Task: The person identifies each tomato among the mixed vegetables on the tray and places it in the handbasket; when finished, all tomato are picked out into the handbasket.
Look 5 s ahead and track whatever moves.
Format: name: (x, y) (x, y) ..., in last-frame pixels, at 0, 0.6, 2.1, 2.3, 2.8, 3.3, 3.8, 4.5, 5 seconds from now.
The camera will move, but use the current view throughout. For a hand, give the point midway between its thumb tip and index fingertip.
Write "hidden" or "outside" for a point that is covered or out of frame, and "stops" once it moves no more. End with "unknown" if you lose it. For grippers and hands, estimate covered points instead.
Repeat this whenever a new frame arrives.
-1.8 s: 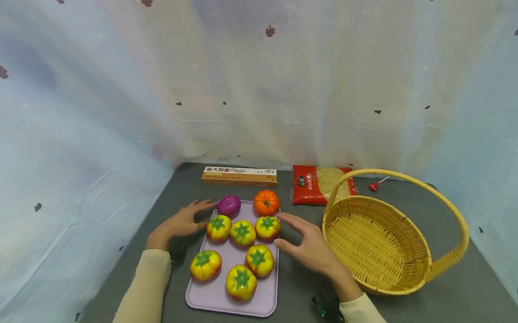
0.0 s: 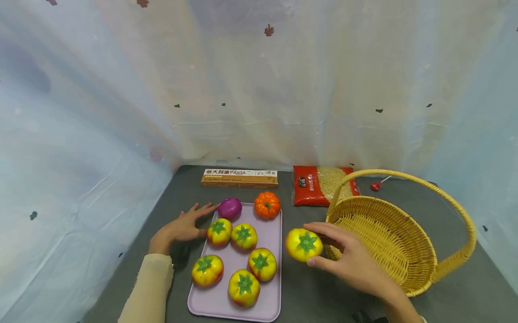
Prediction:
yellow-red tomato: (303, 245) (393, 260) (346, 235) stops
yellow-red tomato: (262, 265) (262, 265) (262, 265) (262, 265) (262, 265) (262, 265) (268, 263) (363, 266) (364, 264)
right hand: (302, 244) (393, 259) (350, 240) (350, 246) (291, 266) (260, 266) (264, 264) (362, 261) (363, 259)

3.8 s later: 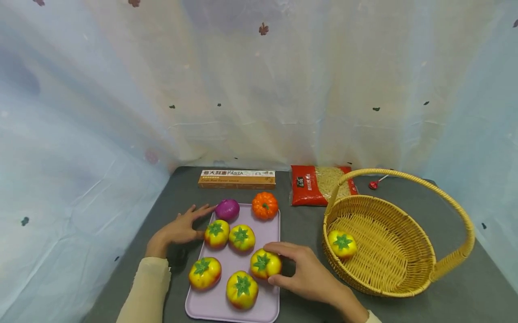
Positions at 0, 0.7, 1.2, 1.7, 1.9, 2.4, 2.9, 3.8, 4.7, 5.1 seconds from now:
yellow-red tomato: (265, 265) (361, 267) (363, 265) (351, 254) (357, 259) (343, 234) stops
yellow-red tomato: (242, 291) (242, 291) (242, 291) (242, 291) (242, 291) (242, 291) (242, 291) (238, 291) (317, 272) (388, 268)
right hand: (261, 266) (360, 261) (361, 259) (347, 252) (356, 253) (360, 255) (298, 272) (232, 294) (315, 270) (385, 264)

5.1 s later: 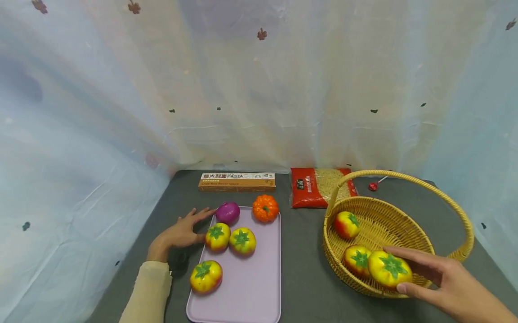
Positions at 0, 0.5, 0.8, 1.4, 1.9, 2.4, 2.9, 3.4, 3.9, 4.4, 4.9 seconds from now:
yellow-red tomato: (389, 269) (378, 270) (360, 265) stops
yellow-red tomato: (243, 241) (243, 241) (243, 241) (243, 241) (243, 241) (243, 241) (243, 241) (243, 247) (264, 254) (338, 269) (400, 274)
right hand: (386, 265) (374, 267) (357, 266) (366, 263) (353, 251) (288, 249) (248, 246) (239, 247) (260, 253) (337, 263) (394, 266)

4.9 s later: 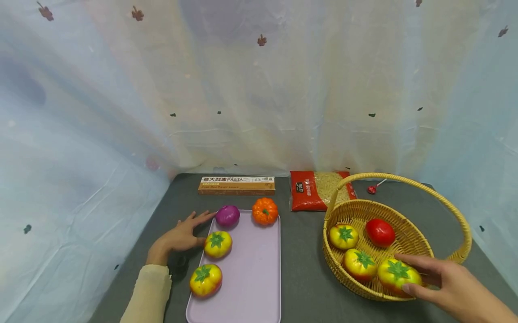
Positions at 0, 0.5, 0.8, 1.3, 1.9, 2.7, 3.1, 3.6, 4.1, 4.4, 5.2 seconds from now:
yellow-red tomato: (399, 276) (368, 271) (354, 262) stops
yellow-red tomato: (218, 244) (218, 244) (218, 244) (218, 244) (218, 244) (218, 244) (218, 244) (219, 246) (260, 252) (318, 265) (389, 274)
right hand: (394, 269) (365, 265) (350, 261) (365, 259) (322, 248) (233, 234) (216, 240) (215, 245) (257, 250) (316, 261) (387, 268)

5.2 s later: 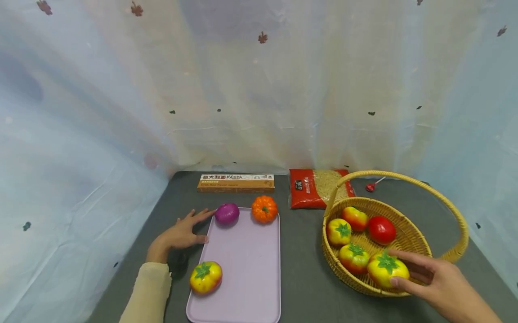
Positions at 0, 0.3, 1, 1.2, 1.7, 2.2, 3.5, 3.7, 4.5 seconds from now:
yellow-red tomato: (388, 270) (374, 271) (354, 262) stops
yellow-red tomato: (206, 278) (206, 278) (206, 278) (206, 278) (206, 278) (206, 278) (216, 273) (250, 259) (366, 228)
right hand: (385, 264) (373, 264) (350, 263) (358, 260) (349, 246) (268, 257) (212, 273) (245, 257) (365, 227)

